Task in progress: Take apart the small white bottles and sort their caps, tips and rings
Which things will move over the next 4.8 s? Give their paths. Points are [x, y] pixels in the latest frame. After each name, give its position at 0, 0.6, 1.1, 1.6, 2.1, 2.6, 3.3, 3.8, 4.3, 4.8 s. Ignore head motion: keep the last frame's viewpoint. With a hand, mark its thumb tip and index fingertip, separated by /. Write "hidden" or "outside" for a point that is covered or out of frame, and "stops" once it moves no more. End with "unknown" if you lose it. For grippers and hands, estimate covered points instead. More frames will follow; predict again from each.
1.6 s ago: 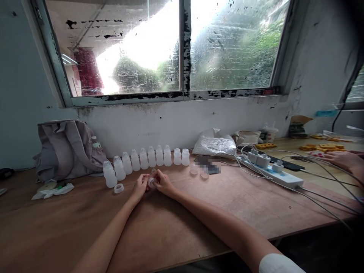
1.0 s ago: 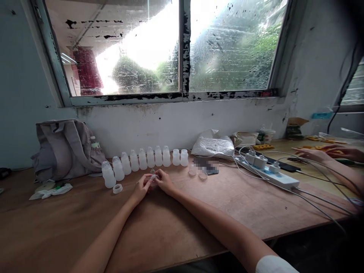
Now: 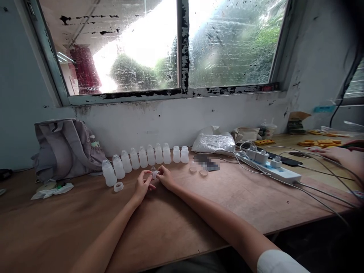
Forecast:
small white bottle: [176, 155] [176, 155] [175, 155] [174, 166] [162, 176] [162, 178] [163, 177] [163, 178] [162, 179] [161, 181]
right hand: [156, 174]/[158, 173] [157, 174]/[157, 167] [176, 154]/[177, 148] [172, 158]/[173, 154] [163, 182]/[160, 168] [166, 182]/[161, 168] [165, 183]/[163, 168] [164, 184]/[163, 169] [164, 185]/[162, 173] [162, 187]/[163, 177]

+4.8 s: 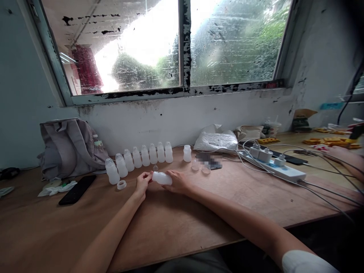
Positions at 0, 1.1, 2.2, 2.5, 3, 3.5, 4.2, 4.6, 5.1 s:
white screw ring with clear tip: [154, 177] [153, 175] [153, 167] [162, 170] [166, 172] [170, 171] [168, 173] stops
small white bottle: [163, 179] [163, 178] [155, 180] [157, 179] [161, 178] stops
clear dome cap: [195, 166] [195, 166] [194, 164] [181, 160] [175, 163] [173, 169] [172, 170] stops
left hand: [154, 172]/[153, 176] [155, 172]/[157, 172] [154, 170]/[156, 171] [164, 179]/[159, 172] [167, 181]/[162, 173] [168, 183]/[163, 173] [168, 184]/[164, 174] [167, 182]/[164, 175] [166, 181]/[163, 173]
right hand: [164, 186]/[165, 176] [162, 185]/[164, 176] [192, 161]/[194, 159] [184, 158]/[183, 156] [179, 162]/[175, 157] [175, 168]/[171, 165] [173, 169]/[170, 166] [173, 171]/[168, 165] [169, 171]/[164, 170]

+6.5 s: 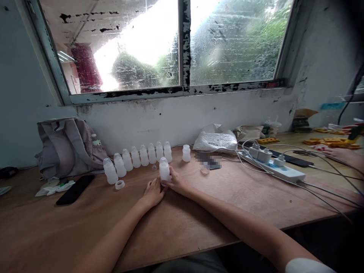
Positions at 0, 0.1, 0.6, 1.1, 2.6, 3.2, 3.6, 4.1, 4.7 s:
white screw ring with clear tip: [163, 163] [163, 161] [161, 159] [164, 160] [176, 147] stops
small white bottle: [164, 172] [164, 170] [162, 169] [164, 169] [176, 154] stops
clear dome cap: [163, 160] [163, 158] [160, 156] [163, 157] [175, 144] stops
white screw ring: [119, 185] [119, 185] [119, 185] [119, 185] [133, 179] [145, 169] [146, 170] [150, 167] [152, 171]
left hand: [167, 187]/[164, 177] [166, 187]/[162, 176] [165, 187]/[160, 177] [165, 187]/[162, 177] [134, 180]/[133, 181] [151, 167]/[146, 164] [152, 170]/[148, 169] [155, 169]/[151, 164] [157, 172]/[153, 169]
right hand: [163, 181]/[164, 169] [165, 179]/[167, 172] [166, 176]/[166, 171] [165, 177]/[168, 173] [162, 165]/[162, 162] [157, 167]/[158, 166] [156, 171]/[156, 168] [158, 172]/[153, 166] [163, 168]/[160, 163]

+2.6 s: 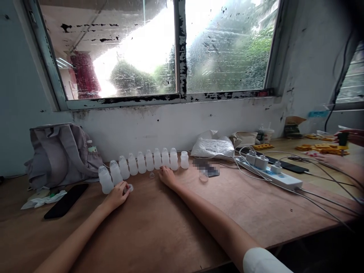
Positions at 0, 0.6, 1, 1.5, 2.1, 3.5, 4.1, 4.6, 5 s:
white screw ring: [130, 188] [142, 178] [143, 178] [148, 175] [150, 179] [157, 172] [159, 172] stops
clear silicone tip: [152, 175] [152, 175] [152, 175] [153, 177] [159, 175] [160, 171] stops
left hand: [130, 190]/[130, 190] [148, 175]/[144, 172] [150, 179]/[145, 177] [153, 178]/[149, 172] [155, 181]/[151, 177] [155, 171]/[158, 169] [157, 172]/[159, 170] [157, 173]/[158, 171] [157, 168]/[155, 168]
right hand: [160, 173]/[161, 169] [155, 175]/[156, 173] [154, 179]/[154, 176] [156, 180]/[151, 174] [162, 175]/[158, 170] [161, 171]/[162, 169] [162, 171]/[163, 171] [161, 172]/[162, 170] [163, 168]/[164, 169]

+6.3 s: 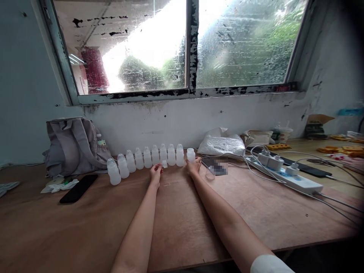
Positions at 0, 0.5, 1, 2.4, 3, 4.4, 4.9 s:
white screw ring: [164, 164] [160, 163] [158, 165] [157, 166] [158, 162] [153, 171] [155, 168]
clear silicone tip: [162, 165] [157, 164] [156, 165] [154, 166] [154, 161] [150, 168] [153, 164]
small white bottle: [191, 156] [171, 163] [168, 166] [168, 168] [167, 165] [161, 176] [160, 173]
left hand: [162, 163]/[161, 164] [156, 161]/[158, 166] [155, 160]/[156, 167] [153, 164]/[150, 162] [153, 161]/[155, 163] unknown
right hand: [187, 159]/[195, 157] [176, 168]/[175, 160] [173, 170]/[170, 162] [168, 174]/[169, 165] [170, 170]/[171, 161] [162, 168]/[159, 176] [158, 178]/[161, 168]

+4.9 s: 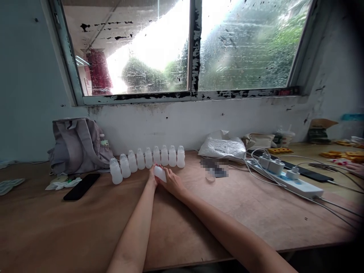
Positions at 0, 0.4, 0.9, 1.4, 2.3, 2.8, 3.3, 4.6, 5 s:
white screw ring: [156, 169] [155, 172] [161, 161] [156, 161] [164, 161] [169, 163] [172, 167] [172, 173] [164, 159]
clear silicone tip: [154, 165] [157, 161] [160, 158] [155, 158] [164, 157] [170, 159] [175, 165] [176, 172] [165, 155]
clear dome cap: [210, 177] [210, 177] [210, 177] [195, 166] [168, 148] [170, 158] [176, 165] [177, 172] [165, 155]
left hand: [156, 162]/[157, 166] [155, 165]/[157, 168] [161, 163]/[165, 165] [157, 162]/[161, 164] [166, 166]/[168, 166] [168, 168]/[170, 168] [160, 163]/[164, 165] [158, 164]/[162, 169] [158, 165]/[158, 164]
right hand: [159, 179]/[162, 169] [157, 180]/[161, 172] [168, 167]/[167, 169] [196, 175]/[192, 170] [167, 145]/[168, 147] [171, 153]/[168, 155] [177, 160]/[175, 162] [175, 160]/[171, 167] [167, 164]/[164, 168]

